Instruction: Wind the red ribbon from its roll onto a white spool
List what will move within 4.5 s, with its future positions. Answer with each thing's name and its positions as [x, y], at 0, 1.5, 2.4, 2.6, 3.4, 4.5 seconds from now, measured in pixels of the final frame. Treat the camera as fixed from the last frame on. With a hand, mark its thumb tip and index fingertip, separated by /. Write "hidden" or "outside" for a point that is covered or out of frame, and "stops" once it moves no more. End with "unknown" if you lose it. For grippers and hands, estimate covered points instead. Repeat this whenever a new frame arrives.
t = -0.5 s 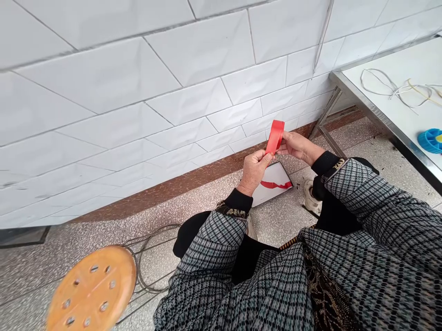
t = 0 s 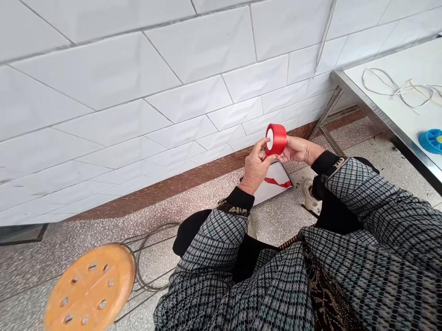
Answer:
left hand: [276, 155]/[270, 144] [271, 148]/[272, 156] [275, 153]/[269, 143] [277, 156]/[272, 143] [273, 145]/[265, 151] [270, 139]/[264, 150]

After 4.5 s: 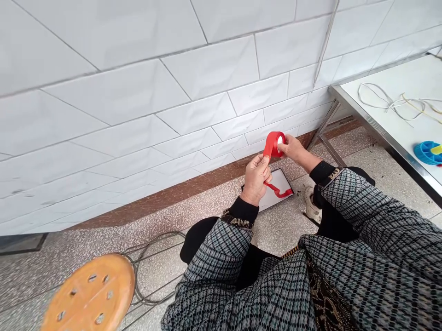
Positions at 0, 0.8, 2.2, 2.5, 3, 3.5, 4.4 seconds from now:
left hand: [272, 151]/[266, 160] [274, 156]/[269, 163] [274, 161]/[267, 151] [274, 160]/[268, 152] [277, 153]/[272, 162] [277, 154]/[273, 164] [280, 160]/[270, 150]
right hand: [275, 148]/[278, 142] [268, 147]/[268, 148] [263, 148]/[263, 152] [266, 152]/[268, 146] [273, 138]/[277, 140] [269, 141]/[268, 147] [265, 149]/[265, 145]

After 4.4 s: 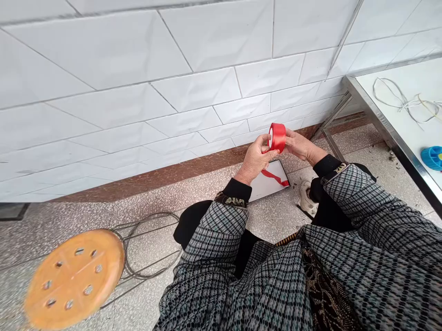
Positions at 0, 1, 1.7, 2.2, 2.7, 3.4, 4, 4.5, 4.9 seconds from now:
red ribbon roll on white spool: [278, 137] [282, 132] [281, 136] [279, 135] [280, 132] [280, 132] [279, 138] [284, 129] [285, 131]
left hand: [283, 151]/[274, 139] [279, 146]/[276, 153] [282, 152]/[277, 139] [280, 145]/[274, 139] [279, 140]/[276, 151] [279, 142]/[271, 148] [283, 147]/[276, 141] [275, 139]/[271, 143] [280, 143]/[278, 148]
right hand: [269, 137]/[268, 133] [277, 132]/[272, 135] [271, 135]/[272, 143] [276, 137]/[274, 132] [276, 135]/[275, 132] [271, 131]/[274, 139] [269, 136]/[270, 143] [278, 131]/[280, 129] [279, 130]/[278, 133]

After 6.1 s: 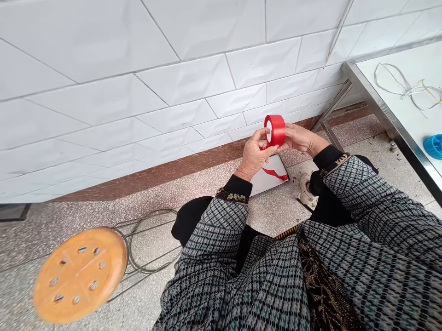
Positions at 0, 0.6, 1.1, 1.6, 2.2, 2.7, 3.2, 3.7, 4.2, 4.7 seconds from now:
red ribbon roll on white spool: [275, 131] [282, 120] [280, 125] [280, 131] [276, 134] [282, 123] [279, 127] [279, 129] [275, 133] [278, 129]
left hand: [278, 147]/[272, 133] [277, 134]/[273, 143] [281, 139]/[272, 150] [280, 149]/[276, 134] [281, 147]/[274, 135] [279, 139]/[275, 148] [283, 139]/[273, 152] [278, 145]/[274, 132] [278, 145]/[271, 136] [274, 136]/[272, 145]
right hand: [267, 130]/[266, 132] [276, 117]/[279, 120] [270, 121]/[268, 129] [271, 130]/[270, 136] [270, 135]/[270, 127] [279, 124]/[280, 126] [270, 127]/[270, 133] [269, 129]/[269, 136] [266, 136]/[268, 130] [280, 130]/[281, 127]

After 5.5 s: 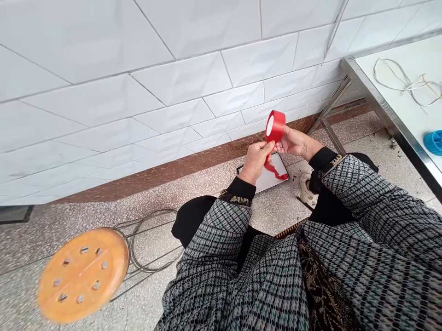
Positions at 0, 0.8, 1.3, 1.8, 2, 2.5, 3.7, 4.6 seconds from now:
red ribbon roll on white spool: [276, 126] [253, 138] [262, 135] [261, 139] [259, 140] [259, 145] [265, 137] [264, 142]
left hand: [279, 138]/[274, 150] [261, 151]/[250, 142] [261, 154]/[253, 159] [262, 156]/[256, 162] [261, 157]/[256, 163] [259, 160]/[253, 145] [265, 155]/[254, 152] [265, 157]/[256, 158]
right hand: [269, 128]/[268, 133] [249, 141]/[250, 136] [262, 138]/[266, 134] [256, 136]/[257, 143] [254, 137]/[255, 146] [253, 137]/[256, 151] [260, 135]/[262, 130] [254, 135]/[257, 146]

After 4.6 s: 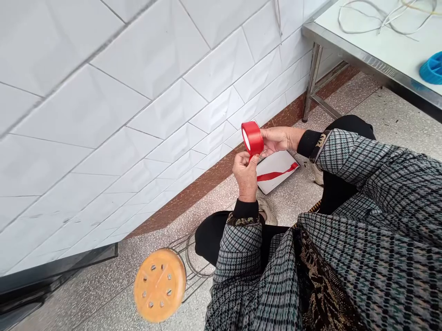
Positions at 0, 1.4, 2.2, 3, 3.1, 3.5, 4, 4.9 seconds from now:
red ribbon roll on white spool: [252, 138] [255, 135] [254, 141] [251, 145] [251, 144] [252, 127] [252, 131] [251, 144]
right hand: [240, 135]/[246, 144] [256, 137]/[255, 132] [242, 143]/[251, 149] [249, 152]/[246, 143] unknown

